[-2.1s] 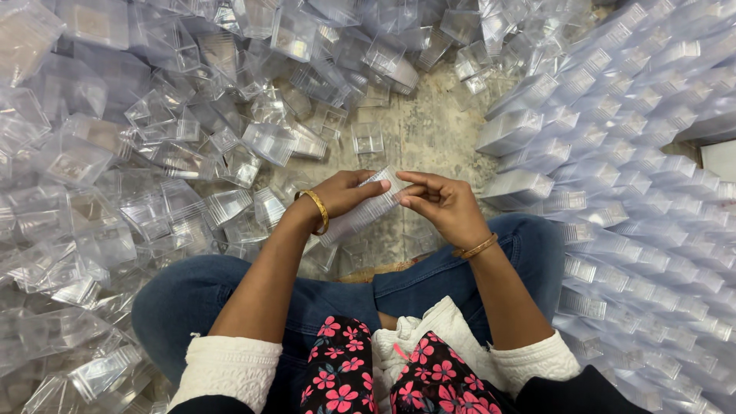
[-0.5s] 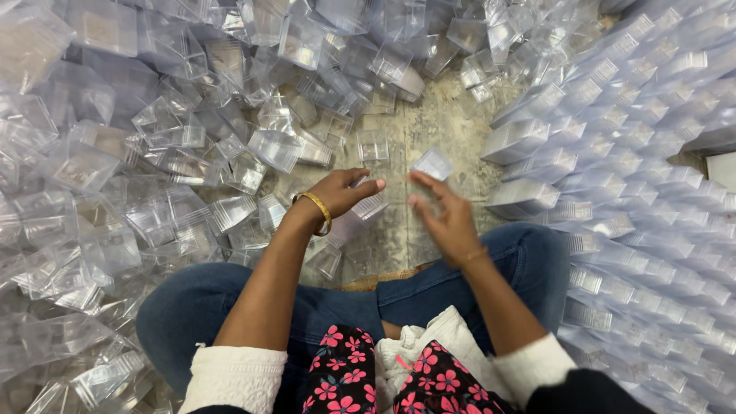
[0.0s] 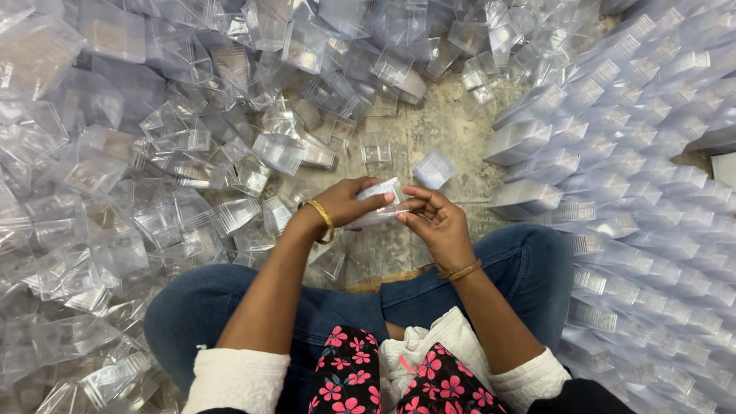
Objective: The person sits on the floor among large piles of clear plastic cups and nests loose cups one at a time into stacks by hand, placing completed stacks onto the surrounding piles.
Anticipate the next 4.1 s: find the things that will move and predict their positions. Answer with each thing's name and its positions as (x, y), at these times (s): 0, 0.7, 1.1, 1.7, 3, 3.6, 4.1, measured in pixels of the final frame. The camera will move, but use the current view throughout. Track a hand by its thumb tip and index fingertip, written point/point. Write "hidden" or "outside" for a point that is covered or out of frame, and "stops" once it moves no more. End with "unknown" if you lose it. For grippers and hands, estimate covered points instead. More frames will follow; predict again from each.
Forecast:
long stack of clear plastic cups: (374, 205) (377, 208) (364, 195) (372, 196) (344, 180) (354, 176) (385, 176)
short stack of clear plastic cups: (434, 170) (434, 170) (434, 170) (434, 170) (434, 170) (455, 135) (408, 151)
single clear plastic cup: (376, 152) (376, 152) (376, 152) (376, 152) (387, 164) hidden hidden
left hand: (387, 193)/(379, 184) (393, 208)/(381, 185) (383, 183)/(364, 162) (388, 186)/(382, 158) (349, 139)/(350, 149) (340, 130)/(366, 149) (373, 157)/(382, 141)
right hand: (402, 218)/(405, 188) (404, 219)/(407, 197) (449, 187)/(450, 174) (405, 201)/(405, 175) (402, 145)/(402, 146) (434, 147)/(484, 113) (407, 171)/(416, 146)

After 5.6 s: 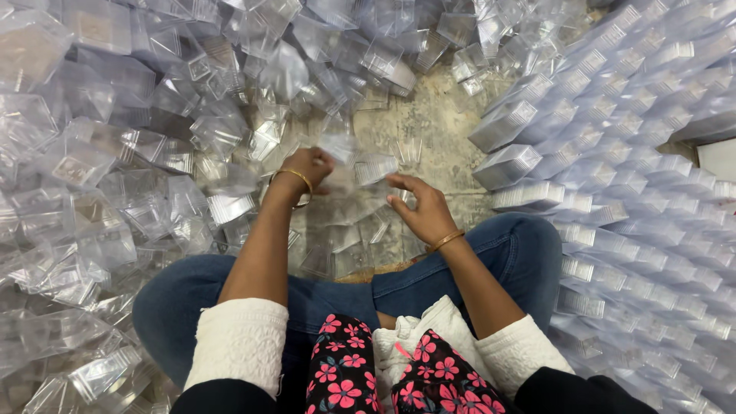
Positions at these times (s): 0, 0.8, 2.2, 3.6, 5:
clear square plastic cups: (335, 147) (348, 152) (339, 144) (341, 154) (347, 180)
left hand: (335, 166)/(337, 163) (338, 137)/(347, 137) (301, 105)/(291, 83) (362, 163)/(354, 143) (350, 147)/(362, 158)
right hand: (388, 200)/(389, 172) (402, 194)/(398, 182) (670, 116)/(681, 93) (403, 184)/(401, 184) (380, 196)/(376, 177)

